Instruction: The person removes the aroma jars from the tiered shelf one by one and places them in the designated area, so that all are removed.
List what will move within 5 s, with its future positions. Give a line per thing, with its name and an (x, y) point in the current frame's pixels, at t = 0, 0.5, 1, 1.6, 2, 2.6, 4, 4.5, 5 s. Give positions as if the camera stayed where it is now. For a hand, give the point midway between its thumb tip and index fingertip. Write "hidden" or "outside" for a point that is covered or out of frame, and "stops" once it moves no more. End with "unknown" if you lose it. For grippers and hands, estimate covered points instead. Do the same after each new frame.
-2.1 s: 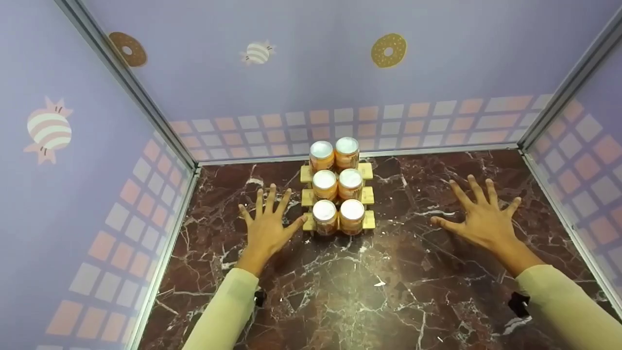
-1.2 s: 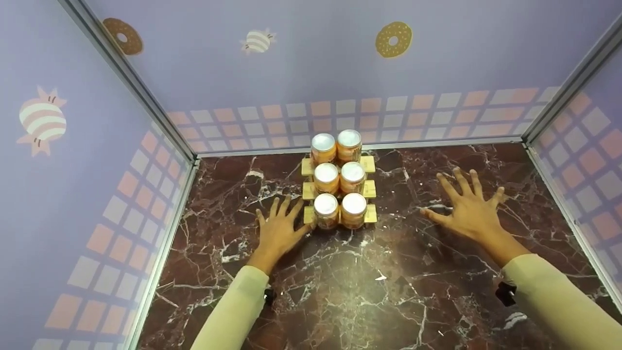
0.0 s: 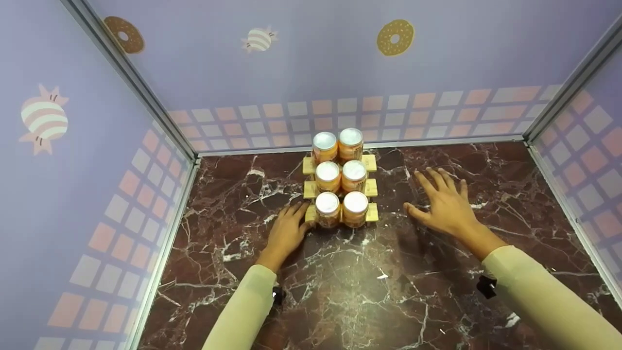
orange jar with white lid: (355, 208) (355, 208) (355, 208) (355, 208) (355, 208) (354, 208) (368, 208) (389, 200) (407, 193)
right hand: (407, 184) (398, 185) (387, 195) (371, 202) (361, 205) (353, 203) (368, 200) (389, 193) (407, 187)

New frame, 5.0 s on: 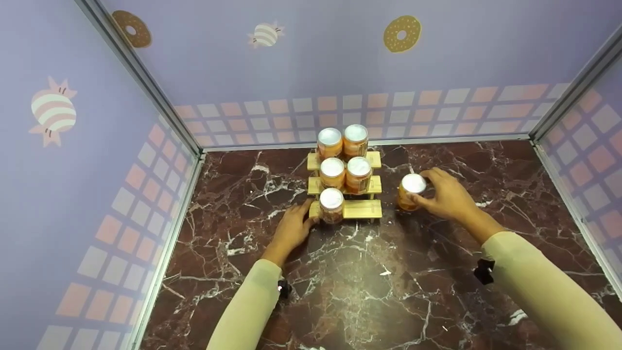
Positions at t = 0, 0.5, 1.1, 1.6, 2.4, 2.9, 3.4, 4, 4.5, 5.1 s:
right hand: (412, 184) (419, 179) (422, 179) (421, 178) (423, 177) (421, 177) (422, 172) (402, 175) (378, 185) (357, 198)

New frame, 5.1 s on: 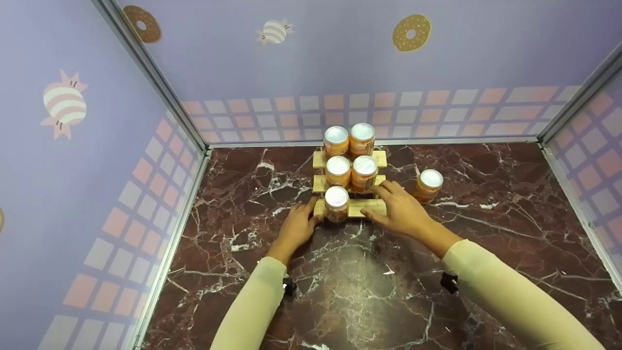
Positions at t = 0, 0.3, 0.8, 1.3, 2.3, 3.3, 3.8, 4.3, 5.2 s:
orange jar with white lid: (336, 203) (336, 203) (336, 203) (336, 203) (336, 203) (342, 205) (351, 208) (364, 206) (383, 203)
right hand: (362, 197) (352, 199) (341, 200) (335, 196) (334, 197) (340, 199) (349, 201) (362, 199) (383, 197)

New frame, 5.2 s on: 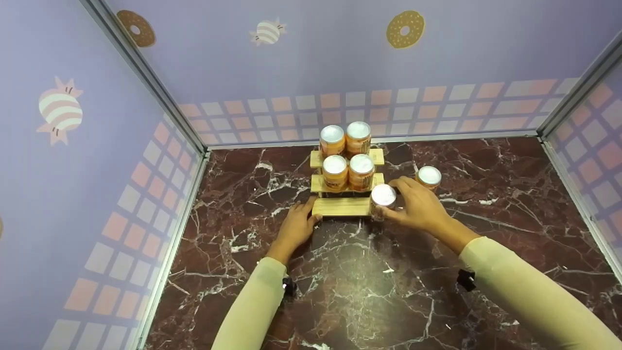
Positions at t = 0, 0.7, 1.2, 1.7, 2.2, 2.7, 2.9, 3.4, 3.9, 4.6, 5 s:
orange jar with white lid: (382, 201) (395, 198) (405, 198) (412, 200) (421, 200) (429, 202) (433, 202) (442, 200) (450, 195) (458, 186) (457, 182)
right hand: (381, 195) (395, 192) (405, 191) (413, 193) (422, 195) (430, 195) (433, 196) (442, 194) (451, 189) (459, 179) (459, 176)

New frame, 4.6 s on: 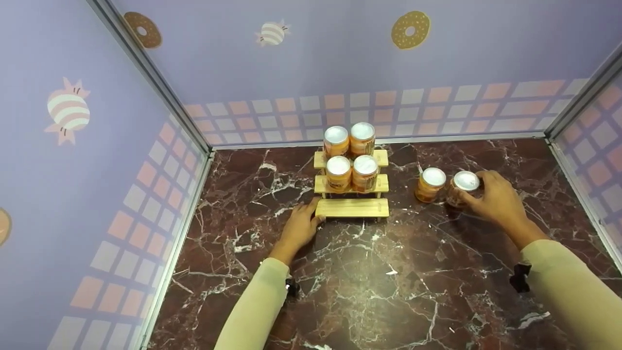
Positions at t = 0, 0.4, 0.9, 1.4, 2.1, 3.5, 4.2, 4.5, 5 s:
right hand: (464, 180) (464, 177) (464, 176) (463, 176) (463, 177) (464, 176) (466, 170) (464, 169) (444, 167)

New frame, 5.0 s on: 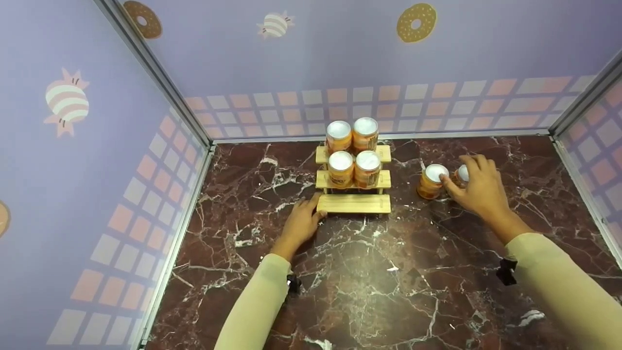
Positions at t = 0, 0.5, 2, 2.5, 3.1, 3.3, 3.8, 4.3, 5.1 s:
right hand: (448, 164) (425, 167) (384, 171) (376, 168) (372, 162) stops

